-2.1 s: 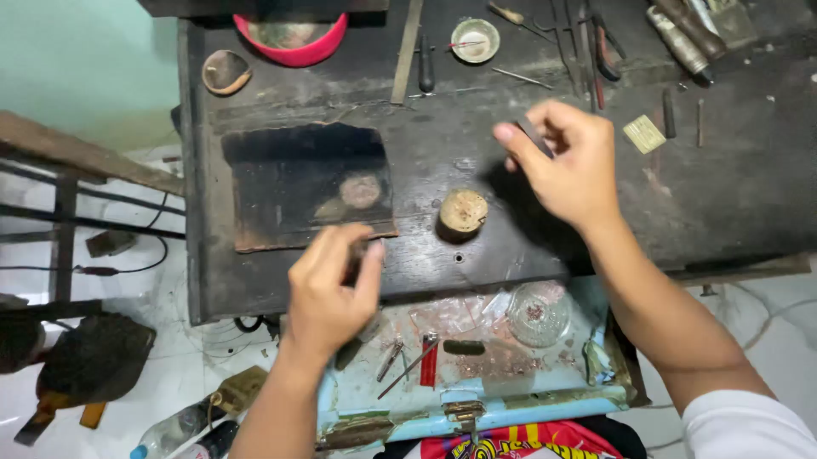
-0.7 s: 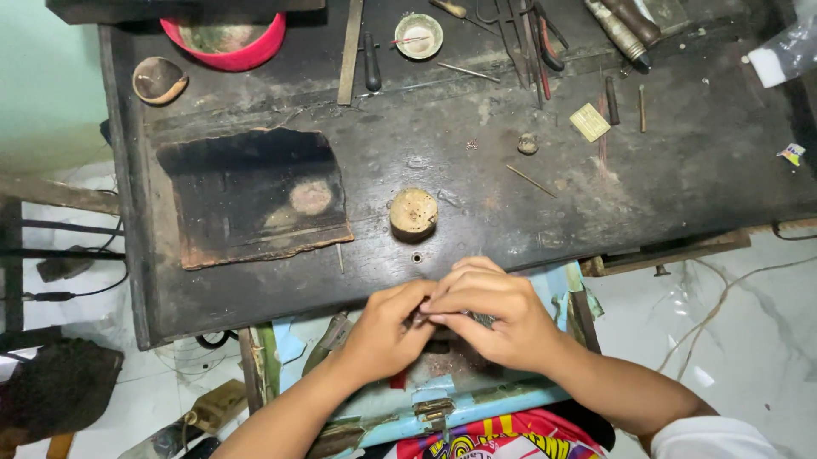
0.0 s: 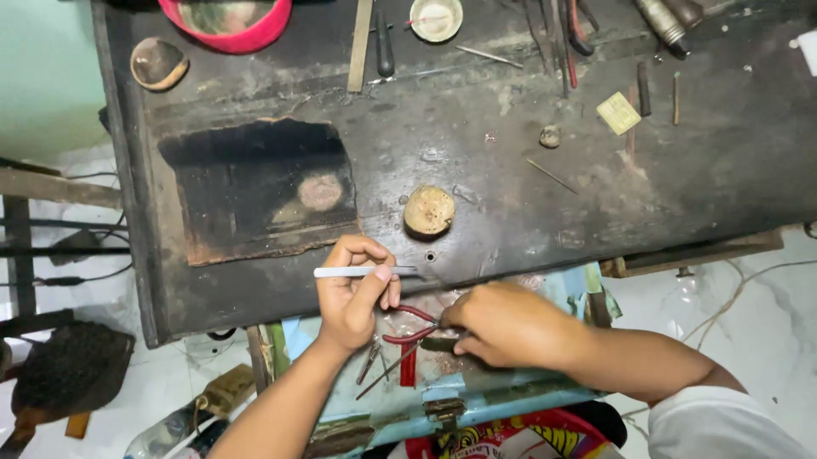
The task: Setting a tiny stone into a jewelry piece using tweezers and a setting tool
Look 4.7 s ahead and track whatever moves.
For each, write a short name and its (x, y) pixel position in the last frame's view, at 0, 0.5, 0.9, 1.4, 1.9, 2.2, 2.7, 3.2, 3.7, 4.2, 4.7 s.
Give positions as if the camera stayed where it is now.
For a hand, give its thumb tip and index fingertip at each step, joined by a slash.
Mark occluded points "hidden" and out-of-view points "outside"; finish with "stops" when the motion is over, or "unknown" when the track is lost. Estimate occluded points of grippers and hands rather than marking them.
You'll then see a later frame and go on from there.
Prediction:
metal tweezers: (365, 272) (370, 272) (383, 272) (387, 267) stops
left hand: (383, 264)/(381, 257) (391, 265)/(391, 261) (401, 264)/(410, 260) (402, 261)/(412, 254) (402, 262)/(413, 255) (404, 261)/(415, 253) (404, 261)/(416, 252) (406, 263)/(419, 254) stops
right hand: (457, 351)/(460, 336) (460, 325)/(433, 311) (509, 172)/(511, 139) (485, 142)/(477, 137) (491, 140)/(487, 143) (493, 143)/(488, 138) (494, 152)/(489, 128) (479, 199)/(471, 186) (509, 157)/(516, 142) (490, 152)/(477, 123) (487, 174)/(472, 146)

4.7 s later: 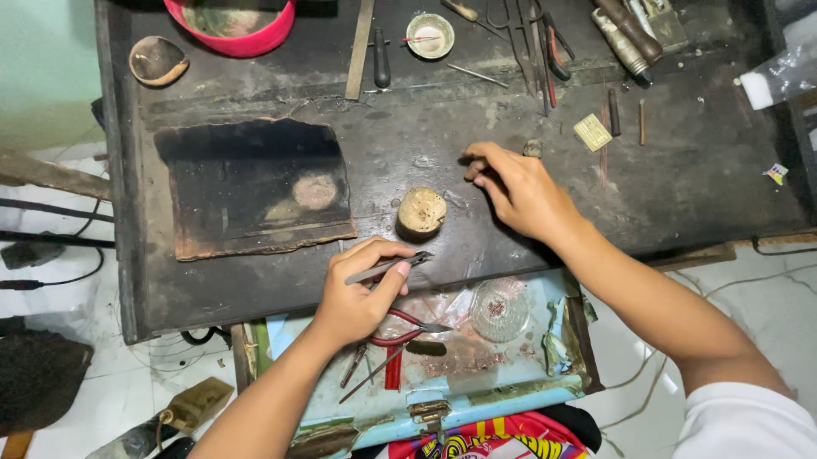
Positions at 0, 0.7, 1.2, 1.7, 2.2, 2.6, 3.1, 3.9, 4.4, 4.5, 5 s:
metal tweezers: (387, 266) (388, 268) (387, 267) (395, 271) (389, 272) (389, 274) (431, 272) (469, 270) (417, 275) stops
left hand: (402, 263)/(414, 256) (404, 264)/(415, 255) (403, 264)/(414, 256) (408, 270)/(401, 262) (402, 267)/(397, 265) (403, 269)/(399, 263) (444, 266)/(440, 262) (483, 263)/(479, 259) (431, 269)/(422, 268) (428, 264)/(420, 265) (427, 265)/(419, 261)
right hand: (476, 181)/(464, 154) (486, 187)/(479, 150) (486, 205)/(478, 165) (479, 191)/(473, 158) (486, 182)/(485, 152) (471, 207)/(469, 197) (563, 154)/(563, 146) (532, 163)/(535, 151) (474, 266)/(477, 238) (476, 269)/(478, 241) (486, 272)/(487, 247)

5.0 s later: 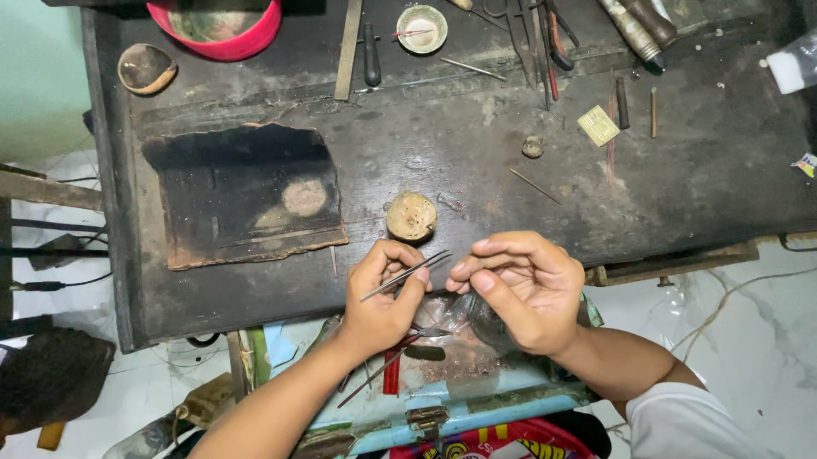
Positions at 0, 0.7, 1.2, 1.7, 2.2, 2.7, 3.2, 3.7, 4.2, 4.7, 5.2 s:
metal tweezers: (405, 275) (352, 324) (371, 320) (369, 307) (371, 304) (375, 297) (458, 273) (472, 273) (474, 278) (456, 268) (450, 261)
left hand: (419, 267)/(410, 264) (385, 316)/(374, 308) (396, 318)/(381, 312) (393, 303)/(378, 300) (394, 298)/(380, 295) (401, 291)/(383, 290) (479, 264)/(467, 266) (490, 266)/(483, 266) (493, 271)/(483, 270) (470, 257)/(462, 255) (455, 244)/(448, 253)
right hand: (474, 278)/(476, 252) (465, 281)/(466, 270) (453, 279)/(453, 279) (447, 281)/(456, 270) (442, 281)/(456, 261) (459, 256)/(457, 218) (572, 139)/(536, 133) (564, 138)/(529, 136) (561, 139)/(526, 136) (558, 139)/(523, 137) (547, 144)/(518, 139)

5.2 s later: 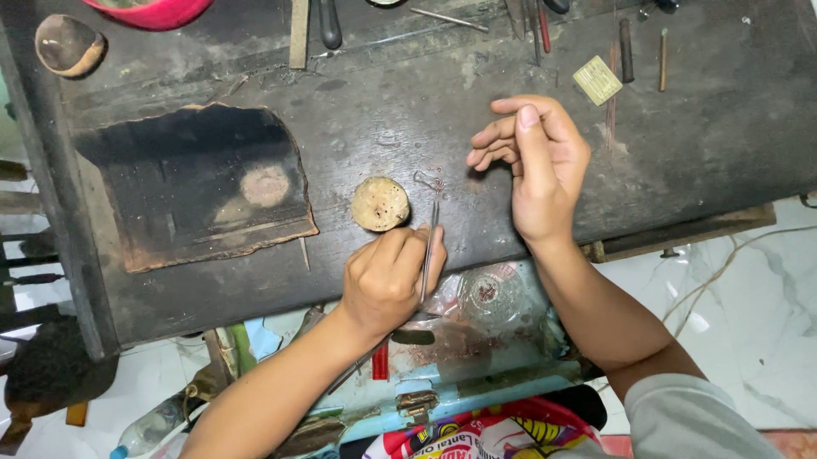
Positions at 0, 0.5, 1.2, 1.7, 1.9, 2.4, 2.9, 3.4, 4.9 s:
metal tweezers: (429, 250) (424, 250) (338, 289) (353, 313) (356, 306) (356, 302) (365, 313) (368, 308) (456, 274)
left hand: (434, 231)/(426, 241) (429, 232)/(422, 240) (368, 265)/(364, 253) (390, 297)/(359, 294) (391, 294)/(362, 290) (392, 293)/(367, 286) (399, 299)/(377, 294) (400, 299)/(380, 293) (476, 259)/(467, 263)
right hand: (532, 113)/(500, 106) (440, 190)/(433, 181) (436, 194)/(437, 187) (451, 242)/(462, 221) (451, 240)/(458, 222) (452, 238)/(453, 219) (449, 234)/(445, 233) (447, 240)/(448, 238) (568, 119)/(524, 114)

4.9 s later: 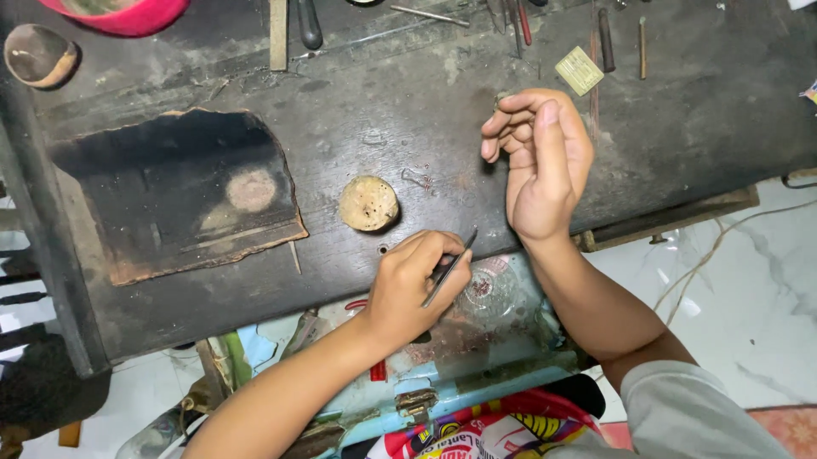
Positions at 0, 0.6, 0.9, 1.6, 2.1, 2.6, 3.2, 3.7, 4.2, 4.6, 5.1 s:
metal tweezers: (451, 268) (449, 268) (449, 268) (364, 275) (350, 252) (344, 278) (354, 291) (364, 297) (364, 296) (412, 272) (442, 262)
left hand: (471, 251)/(461, 257) (469, 252)/(460, 258) (468, 252)/(461, 259) (388, 253)/(387, 247) (365, 235)/(353, 225) (375, 262)/(359, 251) (386, 282)/(368, 274) (396, 279)/(380, 278) (394, 277)/(380, 278) (437, 255)/(428, 254) (458, 251)/(457, 250)
right hand: (555, 107)/(511, 105) (548, 110)/(506, 106) (542, 111)/(500, 111) (437, 179)/(434, 174) (432, 168)/(435, 165) (434, 208)/(435, 199) (440, 221)/(455, 188) (440, 220)/(449, 191) (435, 230)/(444, 203) (519, 124)/(502, 115) (535, 115)/(503, 109)

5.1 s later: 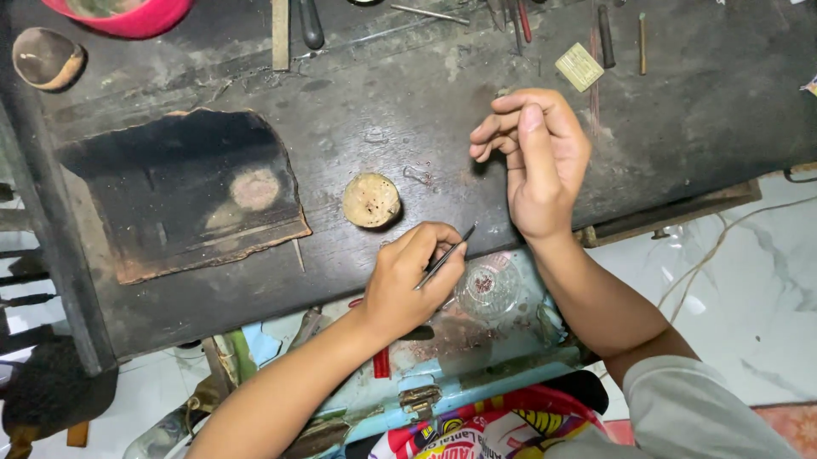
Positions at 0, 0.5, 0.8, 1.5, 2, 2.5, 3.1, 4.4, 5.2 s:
metal tweezers: (444, 258) (444, 260) (445, 259) (345, 268) (345, 264) (343, 272) (346, 304) (359, 304) (355, 293)
left hand: (460, 247)/(459, 246) (461, 249)/(459, 246) (463, 247)/(462, 246) (373, 242)/(360, 251) (370, 237)/(356, 246) (372, 248)/(358, 254) (383, 284)/(367, 282) (392, 284)/(376, 282) (386, 275)/(374, 273)
right hand: (535, 111)/(503, 106) (534, 112)/(500, 106) (512, 113)/(487, 113) (434, 183)/(430, 175) (427, 173)/(430, 176) (443, 176)/(444, 161) (437, 229)/(440, 226) (444, 222)/(441, 197) (439, 225)/(438, 198)

